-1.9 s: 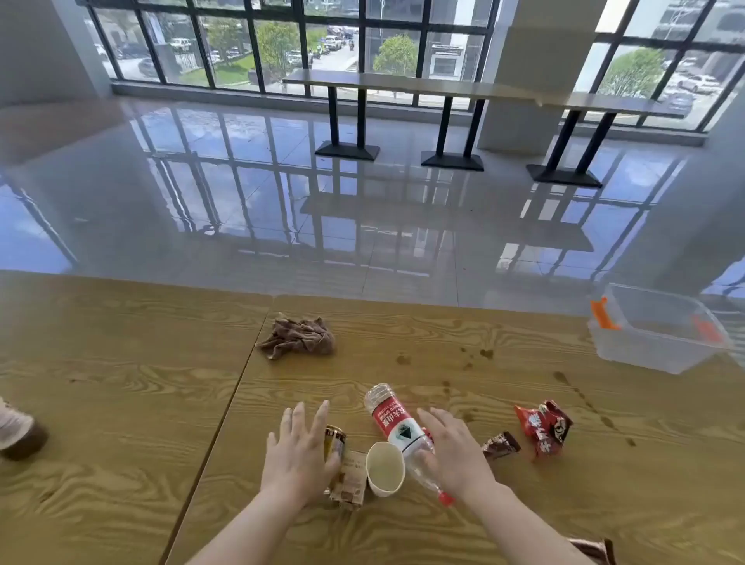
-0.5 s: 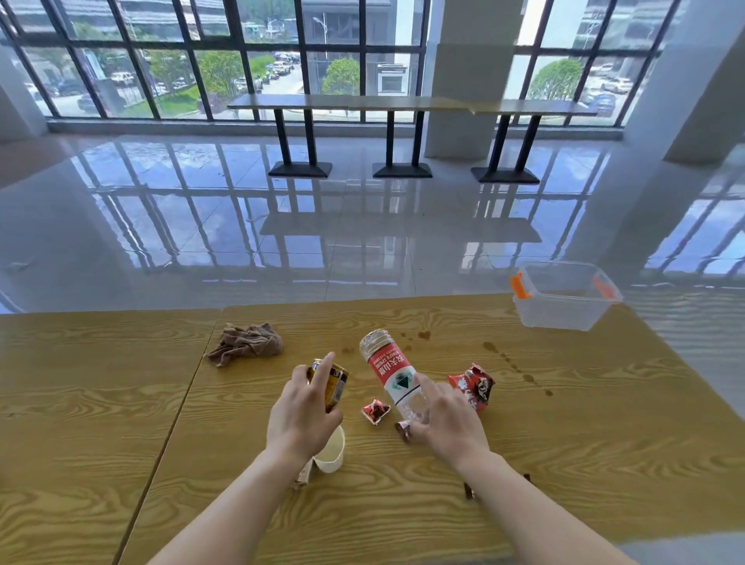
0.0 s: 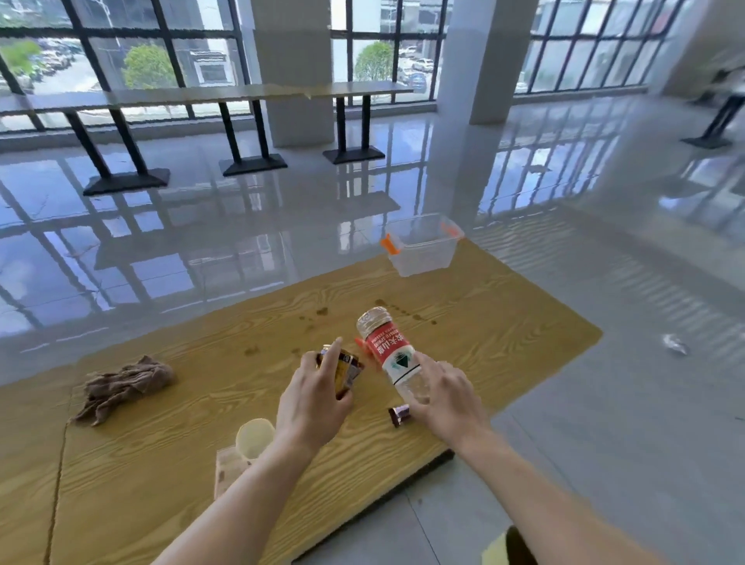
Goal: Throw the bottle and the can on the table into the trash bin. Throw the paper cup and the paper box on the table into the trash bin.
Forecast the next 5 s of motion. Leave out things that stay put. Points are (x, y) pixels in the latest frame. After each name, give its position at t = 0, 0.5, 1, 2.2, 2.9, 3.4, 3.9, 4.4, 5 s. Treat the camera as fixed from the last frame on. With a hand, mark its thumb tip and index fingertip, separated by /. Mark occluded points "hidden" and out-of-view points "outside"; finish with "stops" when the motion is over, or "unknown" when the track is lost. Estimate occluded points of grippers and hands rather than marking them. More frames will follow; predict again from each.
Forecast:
clear plastic bottle with red label: (392, 353) (560, 441) (612, 563) outside outside stops
gold drink can: (342, 369) (504, 445) (564, 552) hidden outside stops
left hand: (352, 389)/(336, 335) (522, 472)/(515, 408) outside/(578, 515) outside (562, 562)/(563, 535) (593, 535)/(591, 492) (495, 476)/(484, 423) (328, 476)/(306, 427) (241, 474)/(212, 442)
right hand: (405, 398)/(418, 351) (576, 497)/(597, 457) outside outside outside (626, 551)/(630, 527) (534, 469)/(532, 435) (381, 430)/(378, 391) (260, 459)/(246, 406)

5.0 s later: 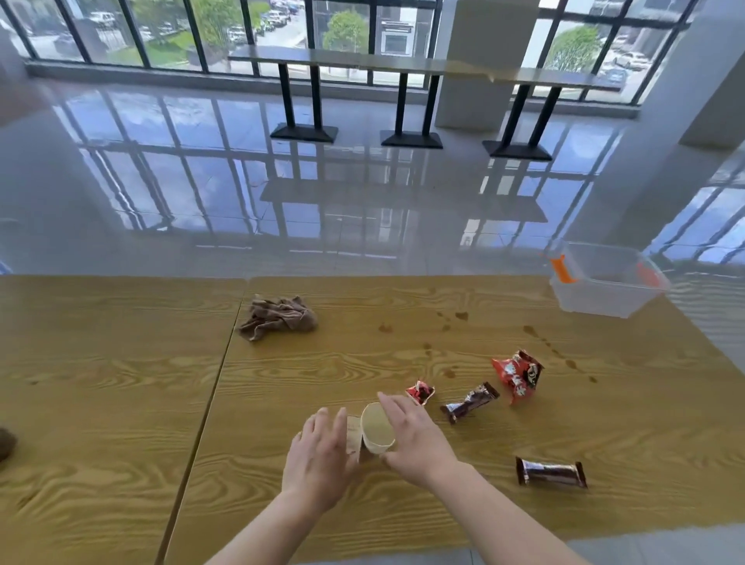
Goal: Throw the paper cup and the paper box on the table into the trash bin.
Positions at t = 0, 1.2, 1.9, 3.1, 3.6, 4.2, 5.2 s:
white paper cup: (377, 429) (437, 427) outside outside outside outside outside
small beige paper box: (352, 439) (392, 402) (590, 515) outside outside outside outside
left hand: (361, 451)/(342, 406) (390, 427)/(394, 381) (587, 545)/(602, 493) outside outside outside outside
right hand: (382, 447)/(380, 388) (431, 439)/(445, 392) outside/(687, 549) outside outside outside outside

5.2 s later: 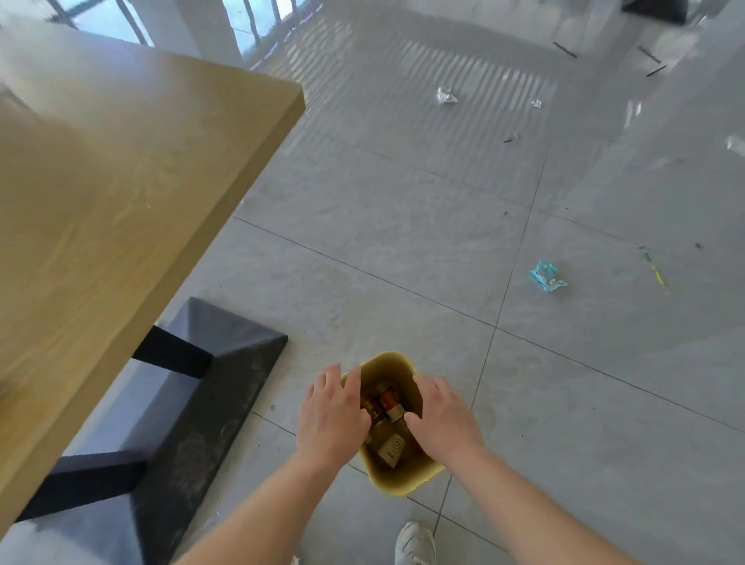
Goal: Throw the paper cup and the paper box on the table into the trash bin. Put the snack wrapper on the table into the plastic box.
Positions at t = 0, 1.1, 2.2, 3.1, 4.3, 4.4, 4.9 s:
left hand: (363, 400)/(358, 361) outside outside outside outside outside unknown
right hand: (407, 406)/(415, 370) (156, 349)/(160, 254) outside outside outside outside outside

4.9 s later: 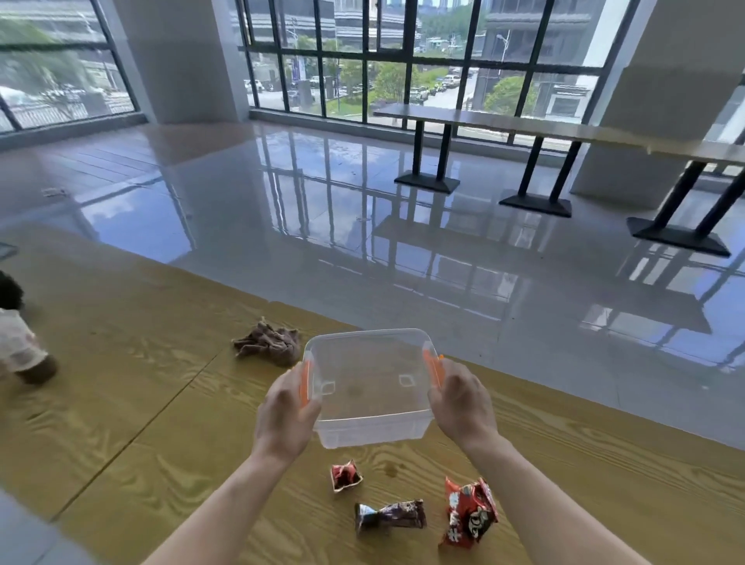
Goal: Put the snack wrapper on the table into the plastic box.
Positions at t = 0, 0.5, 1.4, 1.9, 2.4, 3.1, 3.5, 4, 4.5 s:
clear plastic box with orange latches: (369, 387) (249, 407) (231, 413) stops
small red snack wrapper: (345, 476) (345, 476) (345, 476) (345, 476) (351, 479) (352, 476) (348, 440) (262, 398) (207, 407)
large red snack bag: (469, 511) (469, 511) (469, 511) (469, 511) (457, 511) (459, 491) (434, 447) (344, 387) (249, 387)
left hand: (315, 395)/(319, 368) (187, 425)/(191, 404) (180, 430)/(165, 400) (288, 454)/(292, 413) (336, 487)/(356, 447) (337, 483)/(354, 466) (336, 455)/(350, 432) (255, 422)/(263, 393) (200, 435)/(203, 406)
right hand: (437, 384)/(437, 371) (320, 390)/(318, 381) (288, 396)/(307, 378) (390, 436)/(395, 416) (457, 521)/(453, 472) (469, 515)/(449, 466) (436, 470)/(424, 423) (343, 409)/(330, 366) (242, 410)/(232, 369)

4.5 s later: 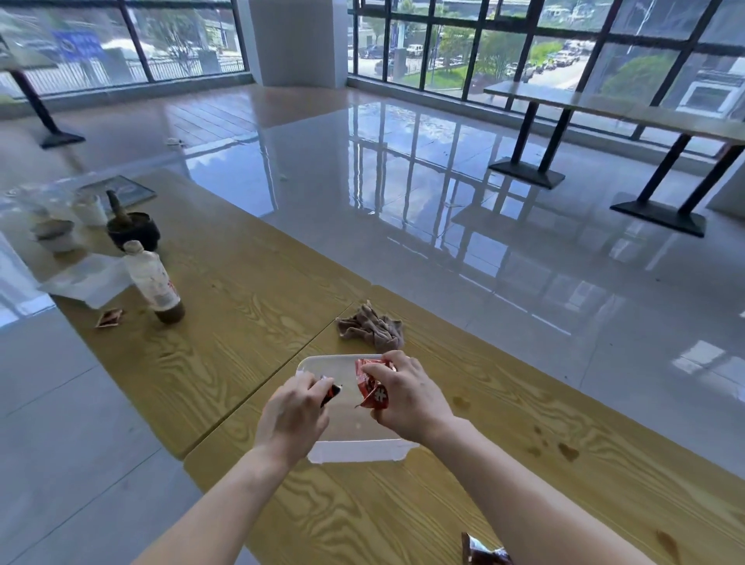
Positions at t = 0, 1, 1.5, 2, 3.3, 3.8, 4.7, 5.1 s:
small red snack wrapper: (331, 393) (340, 413) stops
large red snack bag: (374, 383) (366, 422) stops
brown snack bar wrapper: (487, 553) (487, 553) (487, 553) (508, 551) (410, 406) (346, 362) (664, 495) outside
brown snack bar wrapper: outside outside outside outside (502, 476) (382, 378) (386, 395) (386, 395)
left hand: (322, 420)/(328, 392) (361, 419)/(365, 389) (465, 513)/(477, 478) outside/(530, 553) (408, 433)/(430, 400) (334, 382)/(346, 351) (319, 404)/(331, 380) (304, 412)/(297, 370)
right hand: (371, 409)/(363, 362) (398, 398)/(396, 366) (540, 544)/(539, 501) outside (502, 484)/(492, 455) (392, 389)/(383, 371) (392, 375)/(385, 360) (412, 384)/(417, 372)

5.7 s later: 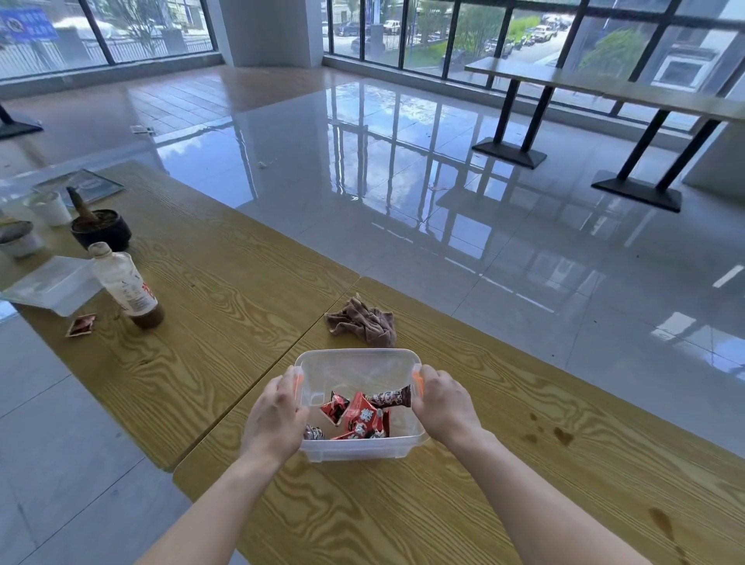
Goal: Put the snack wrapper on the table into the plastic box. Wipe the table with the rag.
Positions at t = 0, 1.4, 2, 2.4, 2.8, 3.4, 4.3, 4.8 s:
clear plastic box with orange latches: (357, 403) (715, 513) outside outside outside outside outside hidden
left hand: (300, 405)/(297, 368) (630, 463)/(646, 436) outside outside outside outside (479, 364)/(466, 317) (353, 358)/(342, 326)
right hand: (421, 387)/(420, 376) outside outside outside outside outside (550, 362)/(569, 332) (380, 330)/(391, 307)

